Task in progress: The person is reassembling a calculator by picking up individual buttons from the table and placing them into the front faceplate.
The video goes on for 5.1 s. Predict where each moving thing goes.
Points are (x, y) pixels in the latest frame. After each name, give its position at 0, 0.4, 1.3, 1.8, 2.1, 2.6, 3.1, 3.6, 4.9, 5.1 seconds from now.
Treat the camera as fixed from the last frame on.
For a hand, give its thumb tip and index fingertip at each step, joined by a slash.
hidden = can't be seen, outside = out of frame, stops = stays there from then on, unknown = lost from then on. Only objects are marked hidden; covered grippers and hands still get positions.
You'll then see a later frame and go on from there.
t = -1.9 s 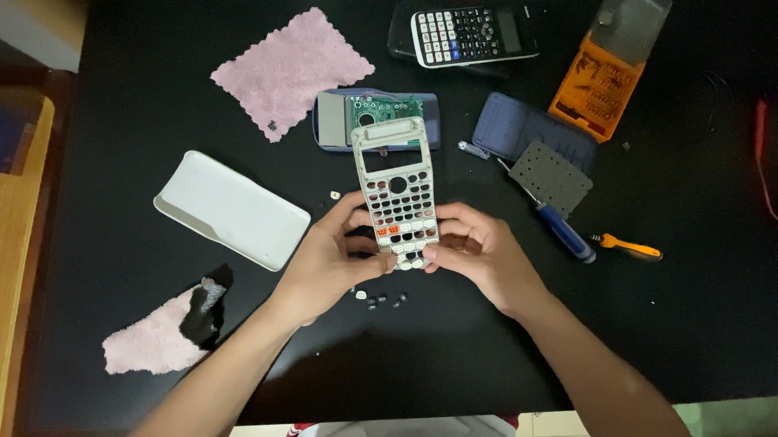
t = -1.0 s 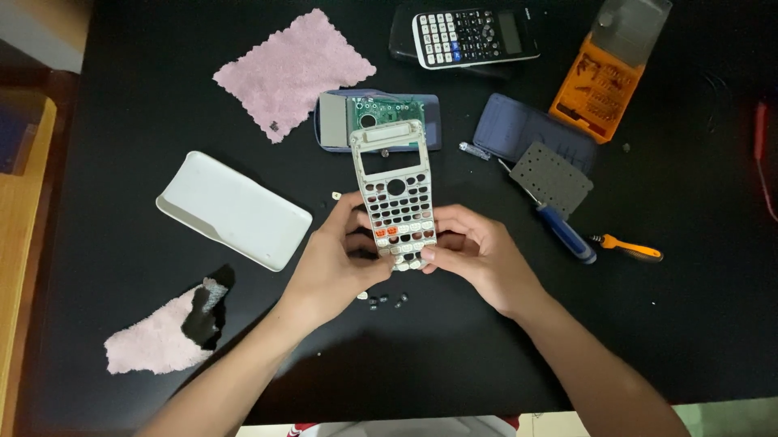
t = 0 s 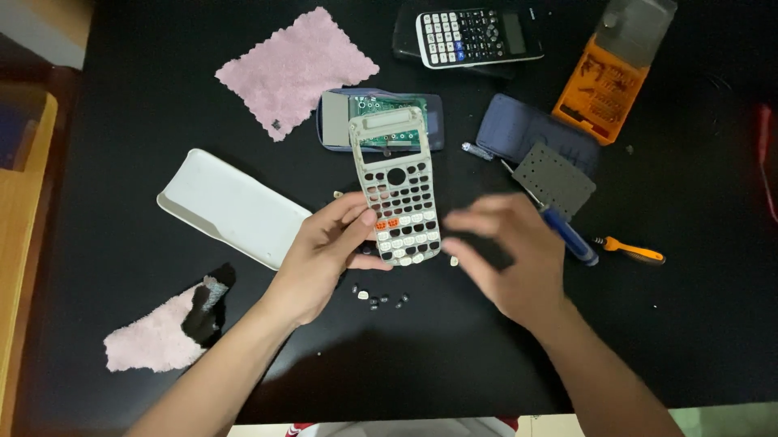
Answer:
small white calculator button: hidden hidden (471, 224) (415, 255) (417, 255) stops
right hand: (443, 241)/(447, 216) (418, 260)/(417, 250) (475, 232)/(461, 217) (423, 254)/(421, 248) (422, 256)/(422, 249) (421, 254)/(422, 249) (425, 252)/(425, 247) (420, 257)/(420, 250) (427, 255)/(426, 245) (427, 254)/(425, 246)

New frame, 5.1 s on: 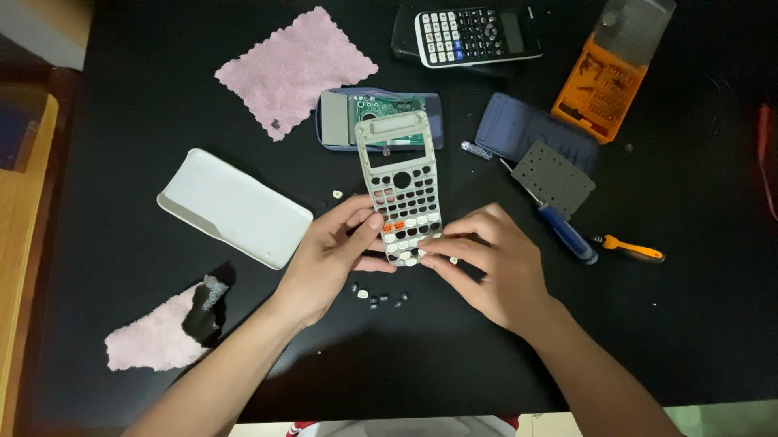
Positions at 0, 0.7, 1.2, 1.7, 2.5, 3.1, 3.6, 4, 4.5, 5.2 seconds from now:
white calculator faceplate: (402, 189) (401, 192) (397, 188) (385, 177) (392, 183) (397, 187) (397, 185) (388, 179) stops
small white calculator button: (422, 252) (426, 252) (429, 251) hidden hidden hidden hidden (448, 247) stops
small white calculator button: hidden hidden hidden hidden (429, 263) (411, 293) stops
small white calculator button: hidden hidden hidden hidden hidden hidden hidden (485, 260) (513, 252) (460, 225)
left hand: (380, 217)/(398, 200) (378, 218)/(397, 204) (378, 214)/(399, 200) (362, 208)/(379, 192) (369, 214)/(387, 197) (374, 217)/(392, 202) (375, 215)/(394, 201) (366, 210)/(383, 196) (366, 211)/(383, 195) (357, 211)/(376, 197)
right hand: (426, 254)/(424, 246) (412, 265)/(409, 263) (432, 256)/(432, 253) (454, 252)/(451, 250) (421, 268)/(420, 258) (414, 263)/(409, 250) (416, 263)/(417, 258) (478, 256)/(477, 253) (510, 243)/(509, 251) (467, 221)/(460, 221)

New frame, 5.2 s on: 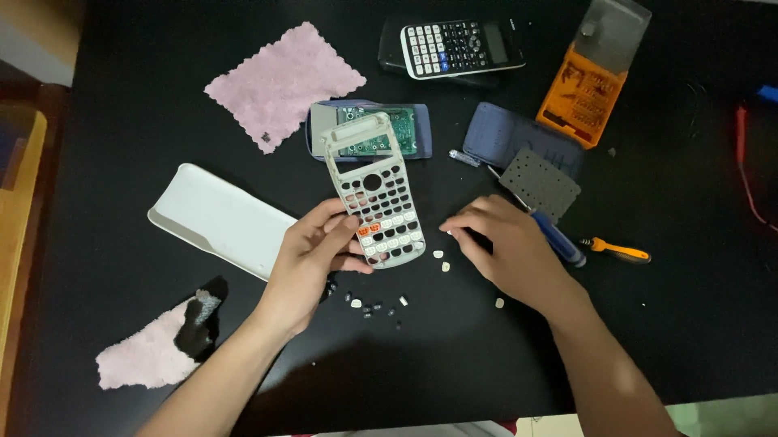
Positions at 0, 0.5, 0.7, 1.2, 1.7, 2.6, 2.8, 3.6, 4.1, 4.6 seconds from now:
white calculator faceplate: (374, 192) (377, 193) (388, 201) (392, 207) (390, 206) (387, 209) (385, 213) stops
small white calculator button: (449, 232) (449, 231) (450, 231) (450, 231) hidden hidden hidden (451, 231) (417, 267) (408, 272)
left hand: (347, 221)/(365, 207) (350, 224)/(370, 209) (362, 236)/(378, 218) (375, 240)/(389, 220) (376, 240)/(390, 220) (380, 238)/(382, 218) (357, 220)/(362, 215) stops
right hand: (455, 228)/(448, 228) (452, 225)/(449, 217) (444, 230)/(437, 218) (463, 221)/(454, 216) (436, 257)/(428, 237) (422, 259)/(413, 246) (423, 260)/(414, 247) (459, 231)/(450, 223) (426, 271)/(422, 264) (419, 281)/(415, 271)

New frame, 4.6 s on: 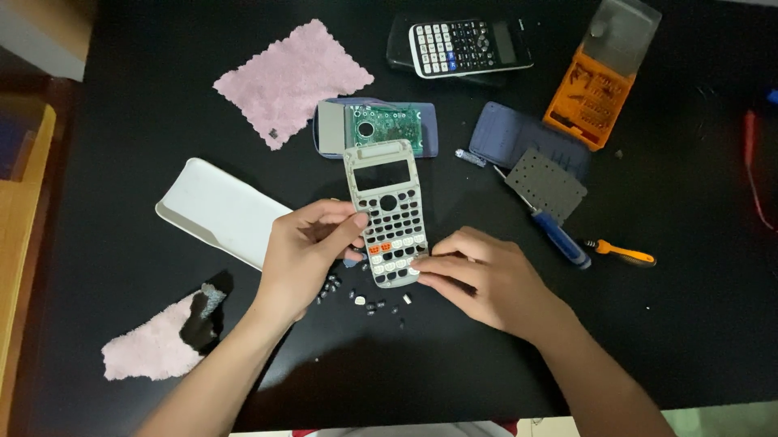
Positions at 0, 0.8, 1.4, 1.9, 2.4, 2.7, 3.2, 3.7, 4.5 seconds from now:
white calculator faceplate: (389, 212) (388, 210) (362, 191) (375, 199) (384, 205) (385, 205) (387, 206) (390, 207) (407, 219)
small white calculator button: (413, 269) (414, 268) (423, 243) (423, 243) hidden hidden hidden hidden hidden
small white calculator button: (450, 265) (450, 265) (450, 265) (451, 249) (438, 249) (441, 250) (442, 248) (441, 242) (417, 260)
left hand: (367, 217)/(365, 212) (365, 216)/(366, 213) (338, 198)/(340, 192) (349, 204)/(353, 201) (361, 214)/(362, 210) (361, 215)/(362, 211) (362, 214)/(363, 210) (364, 217)/(365, 211) (384, 235)/(383, 223)
right hand: (424, 278)/(421, 268) (427, 286)/(422, 276) (456, 278)/(454, 266) (458, 249)/(451, 242) (443, 256)/(435, 243) (447, 252)/(441, 240) (446, 250)/(446, 242) (452, 247)/(446, 240) (425, 265)/(418, 260)

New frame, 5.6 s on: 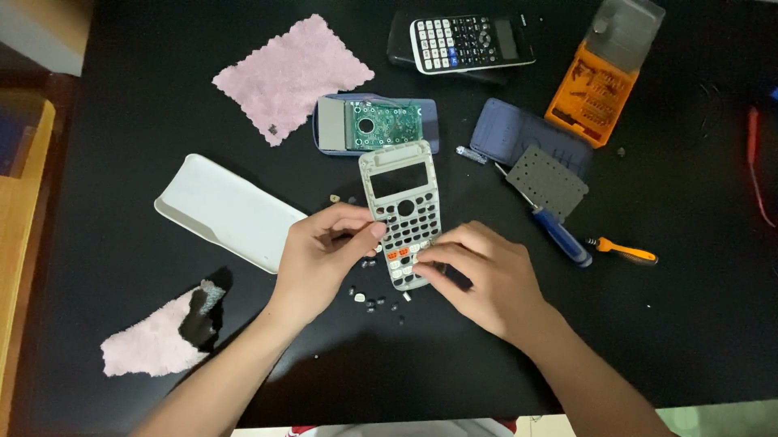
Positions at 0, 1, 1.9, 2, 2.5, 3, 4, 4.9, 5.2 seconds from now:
white calculator faceplate: (406, 216) (404, 209) (402, 207) (401, 206) (382, 189) (351, 169) (368, 183) (379, 188) (380, 190)
small white calculator button: (360, 297) (360, 297) (360, 297) (360, 297) (360, 297) (360, 297) (443, 243) (442, 247) (436, 246)
left hand: (383, 229)/(381, 220) (383, 230)/(382, 227) (391, 235)/(386, 233) (390, 234)/(387, 235) (367, 215)/(363, 209) (330, 192)/(331, 189) (348, 202)/(348, 201) (358, 209)/(356, 208) (358, 211)/(356, 208)
right hand: (418, 263)/(421, 256) (425, 252)/(427, 249) (424, 245)/(433, 247) (428, 247)/(435, 244) (473, 217)/(478, 214) (420, 271)/(423, 262) (438, 245)/(439, 273) (439, 251)/(439, 239) (439, 251)/(433, 242)

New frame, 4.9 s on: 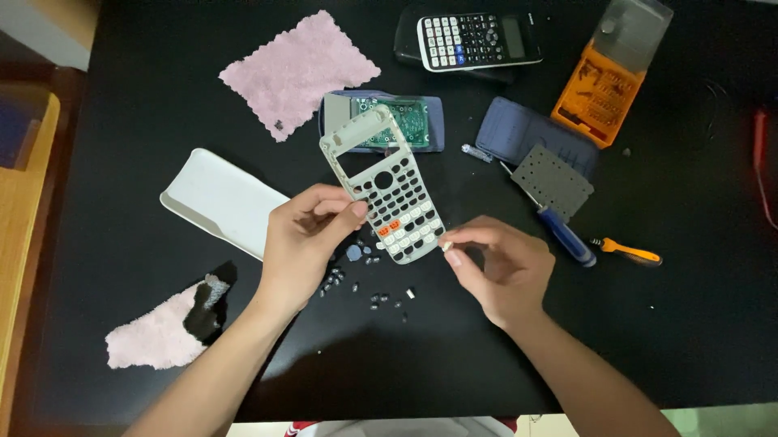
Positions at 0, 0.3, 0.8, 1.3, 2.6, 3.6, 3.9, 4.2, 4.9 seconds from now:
small white calculator button: (447, 245) (442, 244) (440, 246) (456, 231) (439, 231) (432, 234) hidden hidden hidden
right hand: (445, 250)/(445, 237) (445, 249)/(439, 240) (447, 250)/(444, 242) (458, 236)/(458, 225) (442, 235)/(443, 223) (434, 239)/(434, 219) stops

